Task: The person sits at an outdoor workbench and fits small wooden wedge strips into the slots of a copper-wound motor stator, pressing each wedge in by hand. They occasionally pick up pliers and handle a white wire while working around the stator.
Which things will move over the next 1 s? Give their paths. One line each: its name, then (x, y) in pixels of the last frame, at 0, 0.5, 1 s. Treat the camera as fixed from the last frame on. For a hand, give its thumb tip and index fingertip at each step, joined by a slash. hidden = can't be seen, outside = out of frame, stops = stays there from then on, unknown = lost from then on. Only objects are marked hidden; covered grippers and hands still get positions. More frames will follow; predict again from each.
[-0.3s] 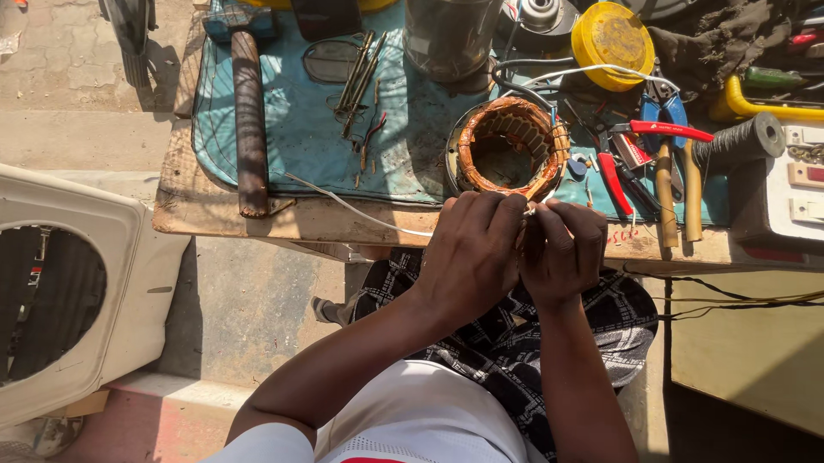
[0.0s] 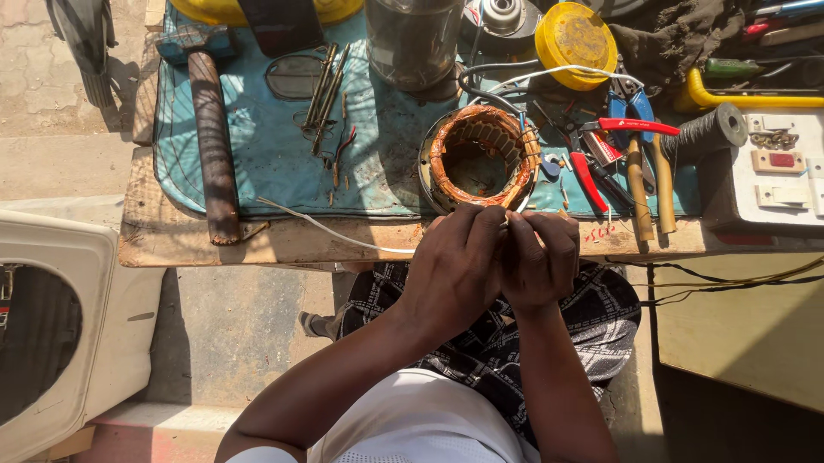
white wire: (366, 246) (393, 297) (391, 305)
left hand: (499, 251)/(505, 213) (505, 260)/(512, 228) (505, 259)/(507, 237)
right hand: (502, 223)/(516, 214) (508, 237)/(521, 221) (528, 237)/(542, 226)

